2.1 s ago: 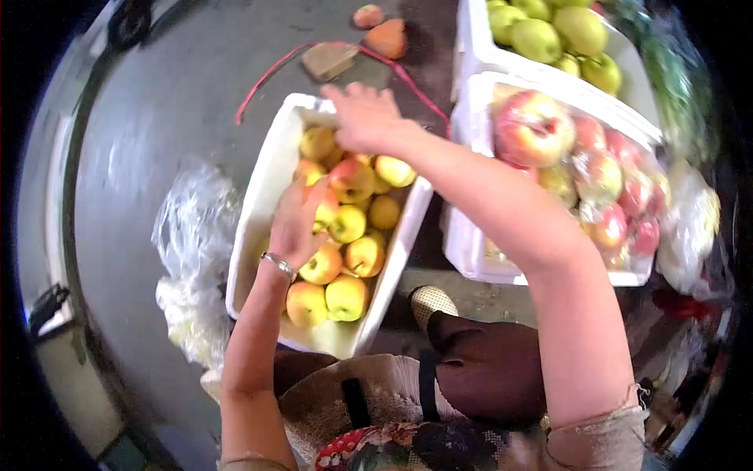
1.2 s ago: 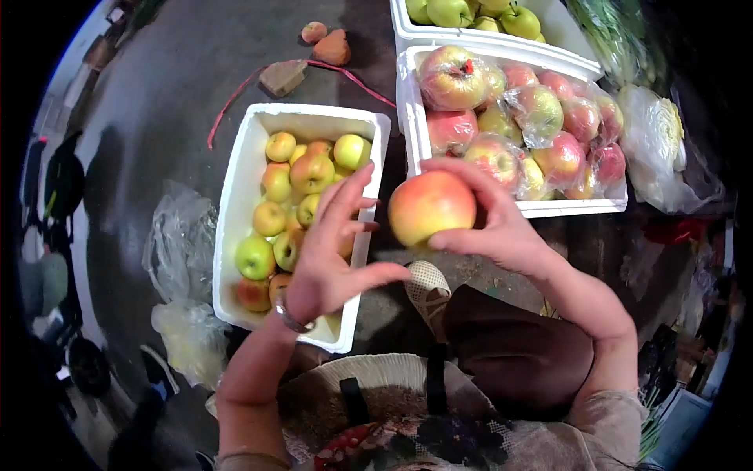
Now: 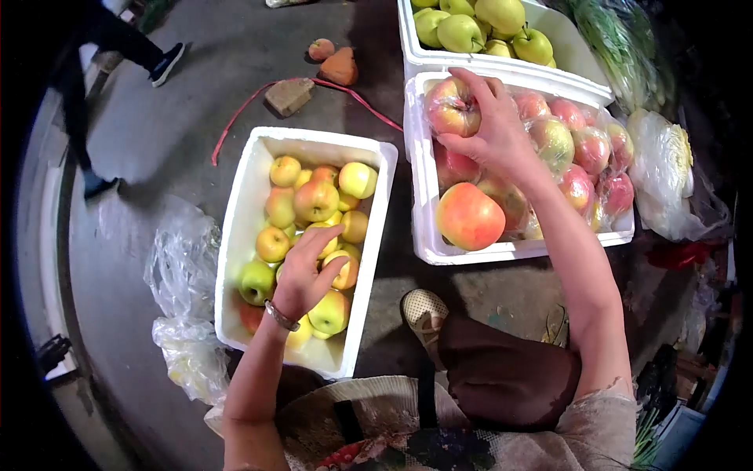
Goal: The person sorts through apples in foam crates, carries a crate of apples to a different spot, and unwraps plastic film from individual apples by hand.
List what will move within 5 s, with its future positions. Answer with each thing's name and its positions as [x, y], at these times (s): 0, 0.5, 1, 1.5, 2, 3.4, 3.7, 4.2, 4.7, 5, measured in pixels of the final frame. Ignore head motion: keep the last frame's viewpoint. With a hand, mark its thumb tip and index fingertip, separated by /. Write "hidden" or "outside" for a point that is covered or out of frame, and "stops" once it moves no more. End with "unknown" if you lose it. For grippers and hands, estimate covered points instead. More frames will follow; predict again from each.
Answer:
large red apple: [454, 108] [357, 244] [343, 267] [331, 283] [322, 340] [500, 110] [485, 115] stops
clear plastic film: [454, 108] [349, 242] [346, 266] [330, 282] [327, 310] [186, 237] [186, 237] [186, 237] [186, 237] hidden
left hand: [342, 262]/[339, 230] [401, 314]/[304, 184] [347, 297]/[324, 232] [330, 303]/[324, 252] [253, 392]/[317, 280] [193, 287]/[159, 268] [224, 285]/[193, 261] [248, 287]/[236, 264] stops
right hand: [452, 136]/[457, 72] [378, 209]/[359, 179] [375, 283]/[373, 242] [365, 299]/[368, 288] [386, 278]/[390, 272] [540, 82]/[500, 99] [509, 86]/[489, 105] [479, 128]/[512, 83] [487, 106]/[500, 95] [481, 139]/[513, 92]

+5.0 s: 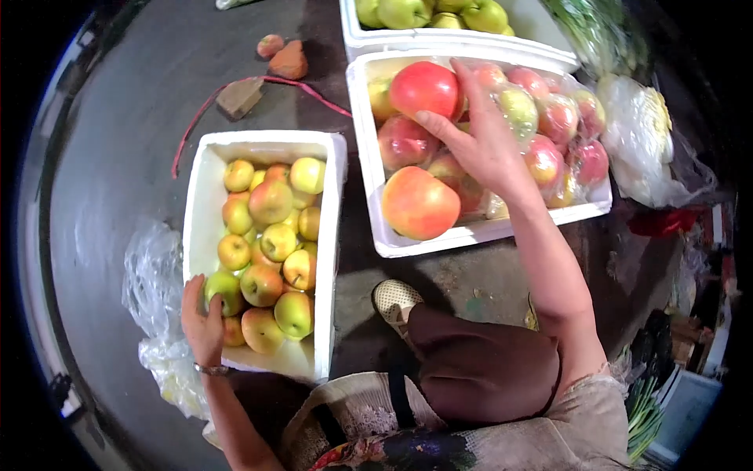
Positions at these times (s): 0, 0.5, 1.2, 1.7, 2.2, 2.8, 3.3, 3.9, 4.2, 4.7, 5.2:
red apple with yellow-green patch: [459, 183] [459, 183] [459, 183] [459, 183] [459, 181] [511, 175] [405, 261] [367, 285] [411, 346] [349, 276] [488, 180]
clear plastic film: [459, 183] [459, 183] [459, 183] [459, 183] [458, 181] [510, 178] [403, 256] [366, 276] [404, 260] [377, 311] [389, 302]
left hand: [213, 299]/[200, 278] [213, 299]/[201, 278] [222, 296]/[213, 272] [223, 297]/[214, 274] [262, 293]/[247, 261] [422, 233]/[439, 187] [433, 310]/[367, 217] [409, 313]/[331, 240] [436, 387]/[365, 254] [281, 290]/[320, 243] [380, 311]/[385, 303]
right hand: [423, 116]/[459, 63] [553, 126]/[558, 102] [528, 180]/[549, 139] [552, 167]/[555, 161] [461, 210]/[461, 144] [523, 183]/[510, 140] [439, 226]/[389, 210] [398, 242]/[398, 236] [418, 202]/[412, 212] [415, 334]/[373, 211] [544, 173]/[457, 149]

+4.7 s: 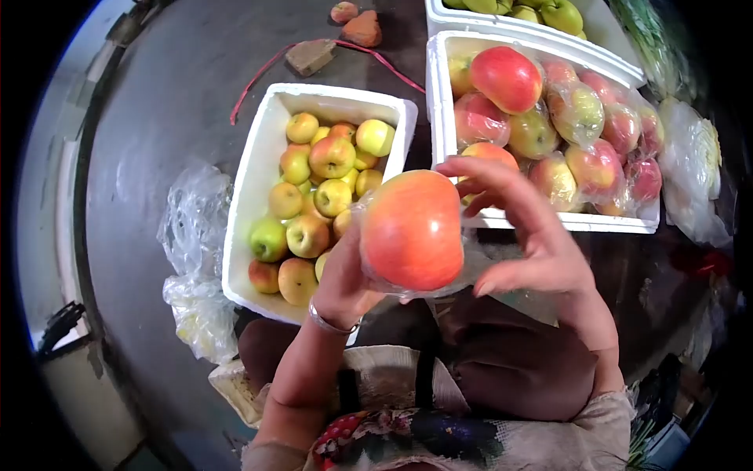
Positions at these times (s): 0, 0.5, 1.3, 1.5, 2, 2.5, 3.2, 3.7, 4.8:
red apple with yellow-green patch: [413, 231] [558, 164] [538, 155] stops
red-green apple: [307, 235] [307, 235] [307, 235] [307, 235] [311, 236] [342, 235] [615, 76] [588, 53] [592, 57]
yellow-green apple: [336, 271] [336, 271] [336, 271] [336, 271] [336, 271] [336, 271] [336, 271] [336, 270] [385, 264]
clear plastic film: [426, 277] [437, 273] [396, 294] [389, 298] stops
left hand: [345, 229]/[389, 193] [434, 274]/[439, 268] [421, 309]/[431, 267] [353, 254]/[346, 213] [313, 253]/[308, 213] [332, 281]/[320, 199] [328, 262]/[331, 232] [338, 299]/[345, 252] [356, 274]/[372, 237]
right hand: [473, 295]/[456, 165] [612, 165]/[533, 130] [539, 166]/[551, 131] [544, 162]/[563, 120] [407, 284]/[389, 272] [399, 298]/[382, 207] [598, 83]/[625, 57] [574, 57]/[602, 35] [401, 307]/[373, 218]

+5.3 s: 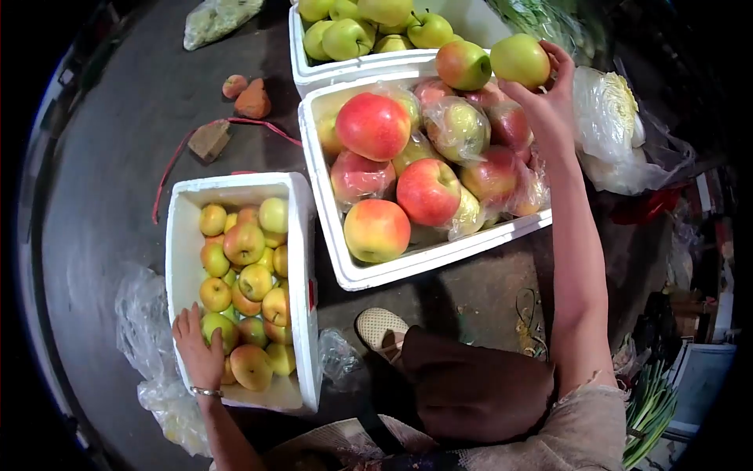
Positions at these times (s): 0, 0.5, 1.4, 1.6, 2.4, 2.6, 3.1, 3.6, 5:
green apple with orange blush: [219, 331] [220, 328] [276, 339] [295, 342] [407, 61] [403, 70] stops
large yellow apple with red blush: [251, 366] [251, 366] [251, 366] [251, 366] [249, 359] [253, 363] [241, 350] [284, 346] [309, 354]
left hand: [214, 334]/[192, 304] [231, 334]/[207, 310] [250, 351]/[249, 307] [250, 338]/[268, 316] [264, 373]/[250, 344] [267, 384]/[252, 344] [258, 371]/[230, 326] [283, 373]/[248, 306] [260, 336]/[294, 311]
right hand: [505, 80]/[540, 44] [508, 83]/[512, 44] [303, 386]/[253, 311] [303, 389]/[262, 307] [400, 79]/[417, 27] [400, 91]/[409, 39] [334, 235]/[319, 171] [306, 387]/[261, 306] [334, 393]/[271, 309]

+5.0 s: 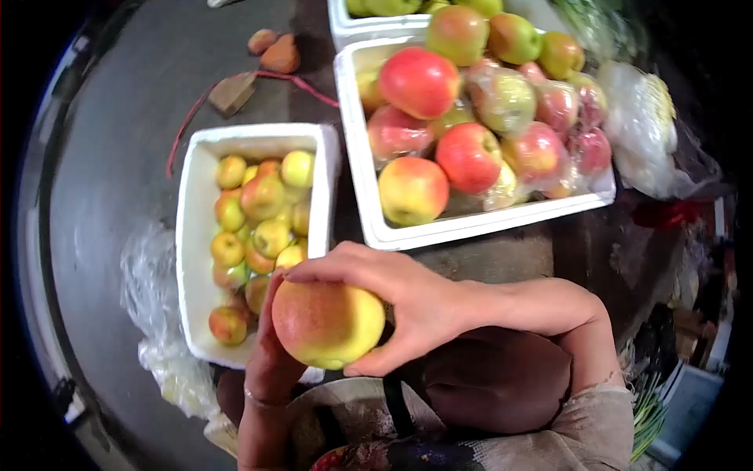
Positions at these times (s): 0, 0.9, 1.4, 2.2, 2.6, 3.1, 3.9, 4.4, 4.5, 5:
large yellow apple with red blush: [328, 318] [539, 175] stops
small yellow and red apple: [228, 325] [228, 325] [228, 325] [233, 312] [277, 312] [393, 272] [594, 138] [587, 159] [588, 161] [584, 173]
left hand: [275, 296]/[315, 271] [291, 337]/[281, 309] [298, 328]/[280, 300] [244, 334]/[235, 302] [258, 322]/[276, 267] [267, 297]/[256, 268] [272, 300]/[259, 281] [270, 297]/[252, 272] [271, 301]/[252, 273] [275, 302]/[257, 282]
right hand: [357, 364]/[298, 264] [521, 213]/[575, 142] [482, 287]/[512, 210] [378, 320]/[357, 305] [345, 341]/[308, 281] [417, 344]/[371, 205] [576, 148]/[608, 119] [574, 173]/[612, 143] [575, 176]/[613, 146] [570, 194]/[610, 172]

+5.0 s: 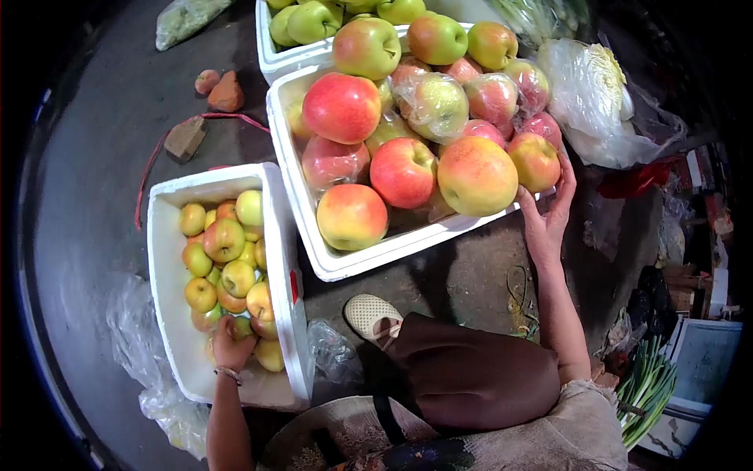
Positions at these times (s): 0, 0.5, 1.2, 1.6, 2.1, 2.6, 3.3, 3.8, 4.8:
pale green apple: [239, 331] [230, 331] [251, 335] [247, 346] [255, 374] [243, 371] [279, 343] [283, 348] [281, 341]
clear plastic film: [239, 331] [230, 331] [255, 332] [252, 343] [260, 355] [286, 355] [285, 378] [281, 375] [289, 364]
left hand: [254, 338]/[234, 322] [232, 340]/[216, 315] [266, 376]/[229, 298] [261, 369]/[237, 306] [273, 407]/[244, 332] [191, 384]/[232, 322] [225, 338]/[267, 303] [276, 399]/[267, 332] [278, 402]/[292, 396]
right hand: [520, 186]/[561, 155] [488, 211]/[524, 152] [286, 366]/[240, 298] [274, 345]/[273, 326] [279, 332]/[286, 325] [285, 356]/[298, 348] [297, 378]/[248, 324] [272, 337]/[262, 320] [284, 299]/[259, 314]

